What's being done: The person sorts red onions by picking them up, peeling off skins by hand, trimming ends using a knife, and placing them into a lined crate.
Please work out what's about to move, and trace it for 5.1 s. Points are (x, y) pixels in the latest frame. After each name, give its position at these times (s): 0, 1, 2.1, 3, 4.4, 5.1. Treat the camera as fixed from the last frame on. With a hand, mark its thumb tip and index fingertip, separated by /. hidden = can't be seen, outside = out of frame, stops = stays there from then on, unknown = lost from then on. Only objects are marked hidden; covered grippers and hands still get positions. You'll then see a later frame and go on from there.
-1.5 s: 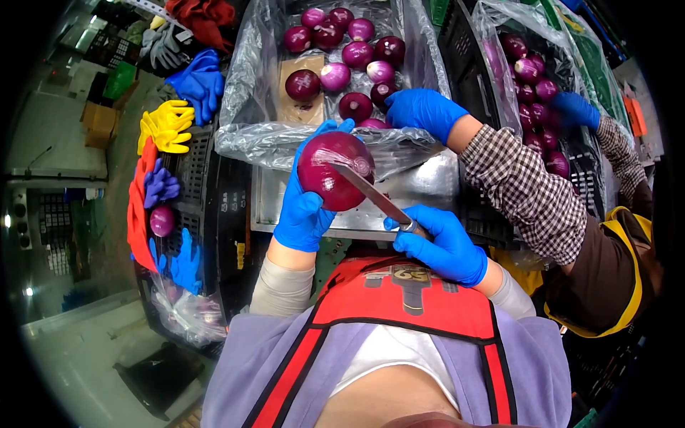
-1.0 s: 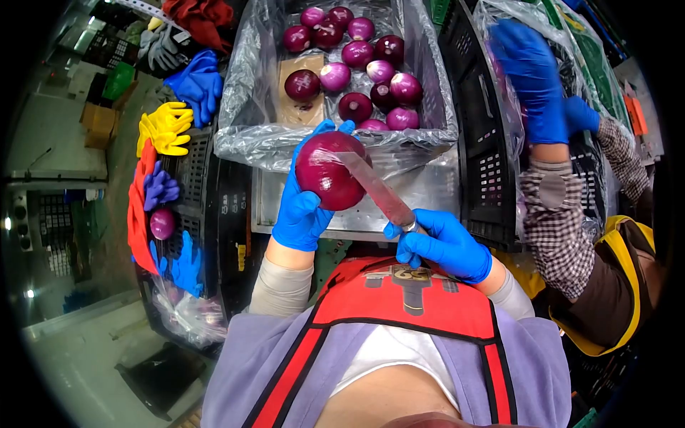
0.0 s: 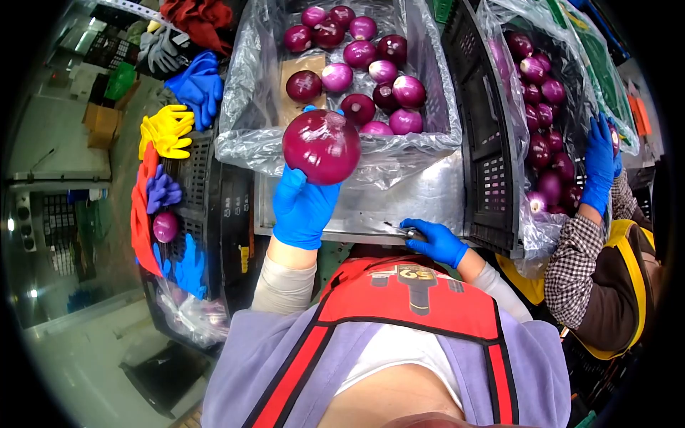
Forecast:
wooden-handled knife: (405, 231) (396, 207) (406, 211) stops
red onion: (321, 147) (322, 124) (321, 114) hidden (326, 106) (326, 106)
red onion: (538, 152) (538, 152) (538, 152) (541, 144) (486, 61) (508, 74)
left hand: (297, 169)/(308, 122) (355, 149)/(295, 86) (328, 127)/(327, 104) (459, 79)/(468, 53) (447, 43)/(471, 59) (442, 40)/(468, 66)
right hand: (410, 241)/(408, 226) (408, 217)/(410, 204) (499, 271)/(476, 241) (523, 145)/(544, 131) (509, 95)/(525, 60) (501, 104)/(519, 59)

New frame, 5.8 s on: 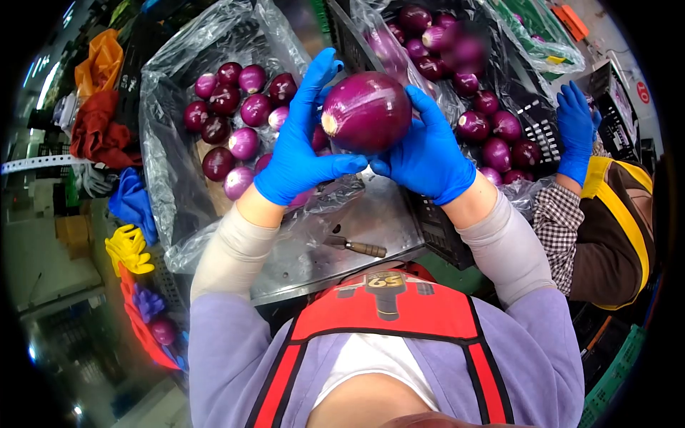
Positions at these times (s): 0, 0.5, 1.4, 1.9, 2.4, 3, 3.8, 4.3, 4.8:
red onion: (366, 112) (371, 116) (397, 90) (422, 66) (453, 57) (527, 33) (532, 24) hidden hidden
left hand: (371, 167)/(326, 55) (366, 168)/(353, 87) (361, 141)/(328, 66) (436, 75)/(410, 22) (437, 98)/(419, 43) (436, 144)/(448, 121) (437, 148)/(448, 120) (437, 149)/(448, 123) (437, 141)/(448, 117)
right hand: (415, 86)/(359, 96) (416, 90)/(363, 93) (438, 72)/(376, 75) (478, 70)/(421, 50) (494, 64)/(450, 40) (544, 38)/(536, 21) (520, 19)/(543, 19) outside (421, 34)/(435, 13)

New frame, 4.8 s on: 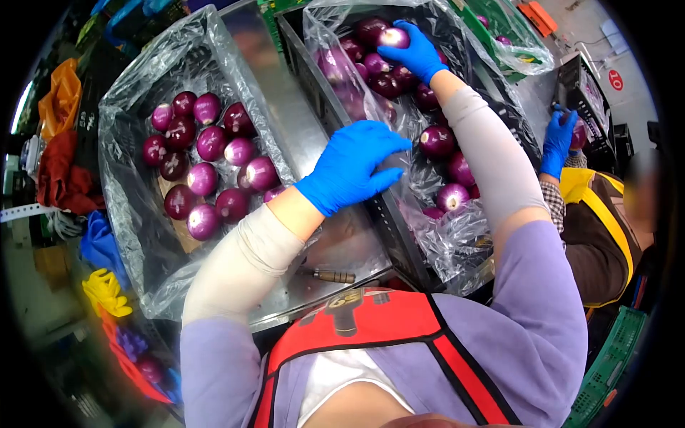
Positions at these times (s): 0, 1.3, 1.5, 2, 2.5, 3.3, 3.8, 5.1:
red onion: (394, 41) (384, 126) (384, 119) (385, 115) (358, 133) (347, 160) (347, 152) (330, 206)
red onion: hidden (477, 84) (454, 54) (213, 145) (212, 163) (219, 173) stops
left hand: (397, 173)/(408, 146) (461, 113)/(501, 47) (457, 94)/(469, 7) (229, 167)/(206, 111) (219, 183)/(212, 143) (330, 190)/(332, 136) (337, 178)/(335, 150) (258, 187)/(256, 182)
right hand: (380, 49)/(396, 24) (416, 83)/(367, 77) (422, 84)/(371, 80) (424, 83)/(369, 87) (369, 143)/(369, 88) (337, 194)/(358, 108) (339, 175)/(350, 113) (326, 235)/(331, 148)

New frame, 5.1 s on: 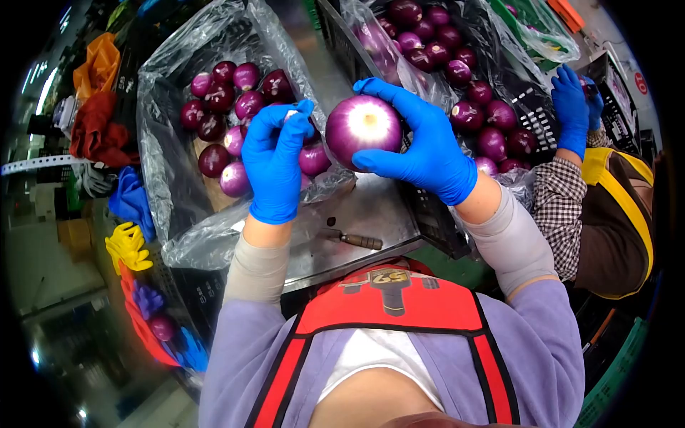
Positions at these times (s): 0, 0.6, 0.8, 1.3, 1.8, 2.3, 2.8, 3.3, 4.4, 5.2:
wooden-handled knife: (351, 239) (351, 239) (351, 239) (351, 239) (342, 238) (365, 221) (305, 239) (298, 232) (320, 227) (317, 230)
red onion: (364, 133) (369, 113) (351, 149) (273, 206) (259, 237) (262, 254) (274, 248) (274, 244) (285, 246) (294, 247)
left hand: (299, 117)/(296, 114) (368, 209)/(371, 199) (283, 170)/(369, 150) (262, 243)/(264, 175) (304, 248)/(214, 221) (273, 297)/(231, 211) (302, 283)/(244, 207) (311, 274)/(236, 212) (283, 285)/(271, 193) (250, 269)/(303, 197)
right hand: (359, 161)/(367, 85) (366, 151)/(378, 71) (355, 190)/(354, 132) (356, 280)/(343, 256) (362, 248)/(358, 237) (383, 262)/(369, 247) (348, 255)/(338, 235) (341, 250)/(334, 229) (362, 243)/(352, 218) (362, 245)/(349, 220)

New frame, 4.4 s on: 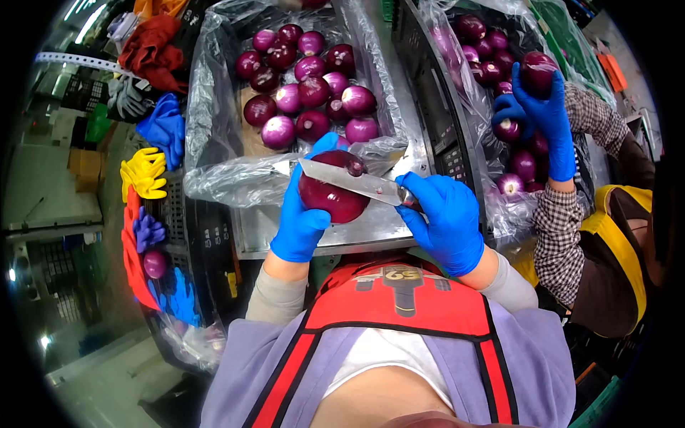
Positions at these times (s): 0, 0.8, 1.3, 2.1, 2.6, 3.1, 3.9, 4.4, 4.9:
wooden-handled knife: (364, 185) (360, 187) (340, 194) (414, 197) (391, 201) stops
red onion: (334, 186) (343, 191) (341, 200) (288, 176) (323, 136) (401, 166) (256, 75) (267, 136) (267, 135)
left hand: (329, 219)/(328, 139) (294, 198)/(355, 153) (289, 174)/(356, 164) (245, 170)/(309, 134) (355, 164)/(306, 90) (408, 201)/(391, 104) (278, 87)/(254, 37) (257, 154)/(247, 133) (257, 156)/(247, 130)
right hand: (402, 209)/(402, 179) (402, 210)/(401, 178) (393, 213)/(384, 178) (412, 220)/(410, 203) (388, 240)/(386, 213) (428, 162)/(383, 141) (526, 197)/(498, 132) (519, 88)/(526, 77) (511, 151)/(521, 145)

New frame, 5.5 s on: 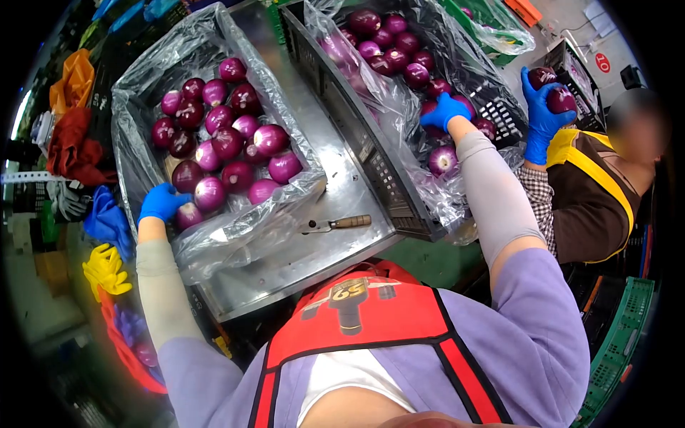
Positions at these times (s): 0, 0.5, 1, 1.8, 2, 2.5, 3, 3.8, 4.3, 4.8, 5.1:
red onion: (436, 120) (298, 68) (319, 84) (317, 88) (327, 74) (311, 86) (313, 84) (315, 80) (355, 106) outside (486, 12)
left hand: (190, 201)/(173, 192) (270, 119)/(247, 69) (341, 127)/(319, 68) (356, 155)/(298, 64) (360, 168)/(285, 63) (339, 144)/(308, 75) (340, 145)/(299, 73) (336, 139)/(293, 69) (343, 173)/(323, 79) (294, 100)/(271, 69) (305, 102)/(278, 71)
right hand: (422, 121)/(440, 98) (350, 126)/(374, 40) (343, 136)/(353, 62) (347, 110)/(325, 91) (342, 124)/(357, 69) (334, 151)/(350, 62) (338, 143)/(331, 82) (360, 92)/(349, 79) (372, 110)/(326, 124) outside (497, 8)/(491, 16)

